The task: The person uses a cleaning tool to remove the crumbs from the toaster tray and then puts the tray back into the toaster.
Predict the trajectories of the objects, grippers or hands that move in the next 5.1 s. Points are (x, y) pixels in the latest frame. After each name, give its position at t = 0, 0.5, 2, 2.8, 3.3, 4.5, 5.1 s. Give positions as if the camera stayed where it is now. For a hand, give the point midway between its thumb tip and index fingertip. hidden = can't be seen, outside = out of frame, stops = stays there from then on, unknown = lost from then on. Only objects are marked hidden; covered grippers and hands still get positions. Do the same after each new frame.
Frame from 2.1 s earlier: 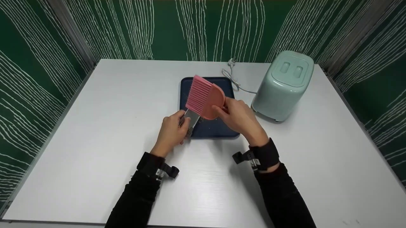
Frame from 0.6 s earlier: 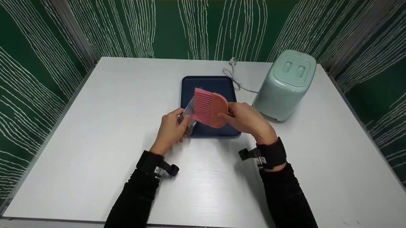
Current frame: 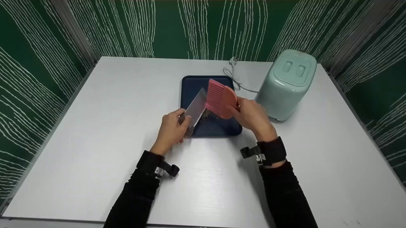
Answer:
pink hand brush: (224, 101) (229, 94) (218, 105) (224, 97) (228, 91) stops
right hand: (237, 106) (242, 100) (231, 112) (238, 103) (241, 97) stops

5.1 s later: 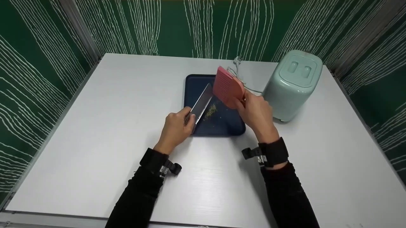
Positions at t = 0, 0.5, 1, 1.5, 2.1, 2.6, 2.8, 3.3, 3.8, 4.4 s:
pink hand brush: (230, 89) (229, 94) (225, 103) (222, 101) (219, 106) (226, 96) (230, 93) (223, 92) (218, 101) (235, 91)
metal toaster crumb tray: (201, 106) (202, 105) (199, 104) (195, 108) (196, 106) (201, 104) (202, 103) (197, 108) (194, 110) (199, 104)
right hand: (244, 96) (241, 100) (239, 109) (234, 107) (232, 113) (240, 102) (243, 100) (234, 99) (231, 109) (248, 100)

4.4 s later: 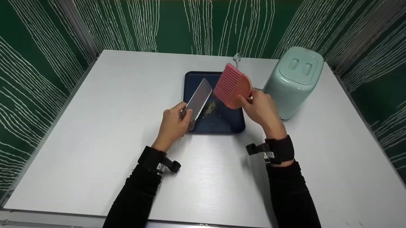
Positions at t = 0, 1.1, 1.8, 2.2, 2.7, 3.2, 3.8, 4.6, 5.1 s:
pink hand brush: (235, 88) (229, 94) (231, 90) (233, 91) (232, 89) (233, 90) (232, 91) (226, 93) (219, 105)
right hand: (248, 97) (242, 100) (244, 96) (247, 97) (245, 95) (247, 97) (246, 97) (238, 99) (233, 111)

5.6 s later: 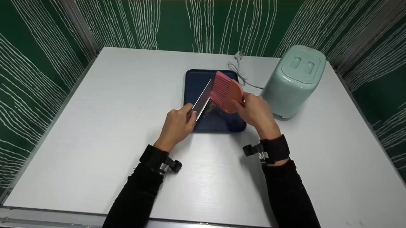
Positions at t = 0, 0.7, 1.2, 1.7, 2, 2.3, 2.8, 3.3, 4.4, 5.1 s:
pink hand brush: (230, 94) (238, 88) (247, 85) (255, 102) (261, 117) (264, 127) (266, 144) (261, 153) (253, 154) (249, 159)
left hand: (202, 113) (202, 112) (201, 111) (200, 109) (200, 108) (200, 108) (201, 107) (202, 109) (203, 110) (209, 109)
right hand: (242, 101) (251, 95) (257, 96) (269, 112) (275, 126) (280, 137) (282, 150) (278, 154) (272, 158) (256, 137)

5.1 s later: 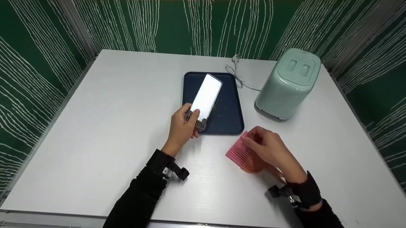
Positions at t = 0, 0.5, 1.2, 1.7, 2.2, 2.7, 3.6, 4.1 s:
metal toaster crumb tray: (206, 100) (214, 103) (219, 105) (219, 105) (226, 104) (235, 107) (252, 117) (257, 123)
left hand: (208, 111) (215, 115) (220, 119) (222, 118) (222, 116) (222, 116) (227, 109) (245, 91)
right hand: (253, 138) (228, 131) (220, 130) (222, 127) (229, 125) (238, 125) (256, 134) (263, 142)

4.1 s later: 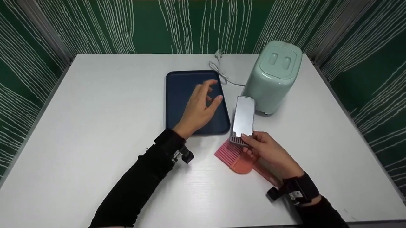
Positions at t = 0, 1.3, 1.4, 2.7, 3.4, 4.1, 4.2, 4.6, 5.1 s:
metal toaster crumb tray: (243, 120) (255, 131) (257, 131) (254, 121) (253, 118) (255, 116) stops
left hand: (228, 89) (282, 77) (283, 77) (283, 79) (283, 79) (277, 78) stops
right hand: (249, 138) (267, 149) (267, 148) (258, 132) (259, 125) (262, 125) (262, 124) (263, 116) (264, 116)

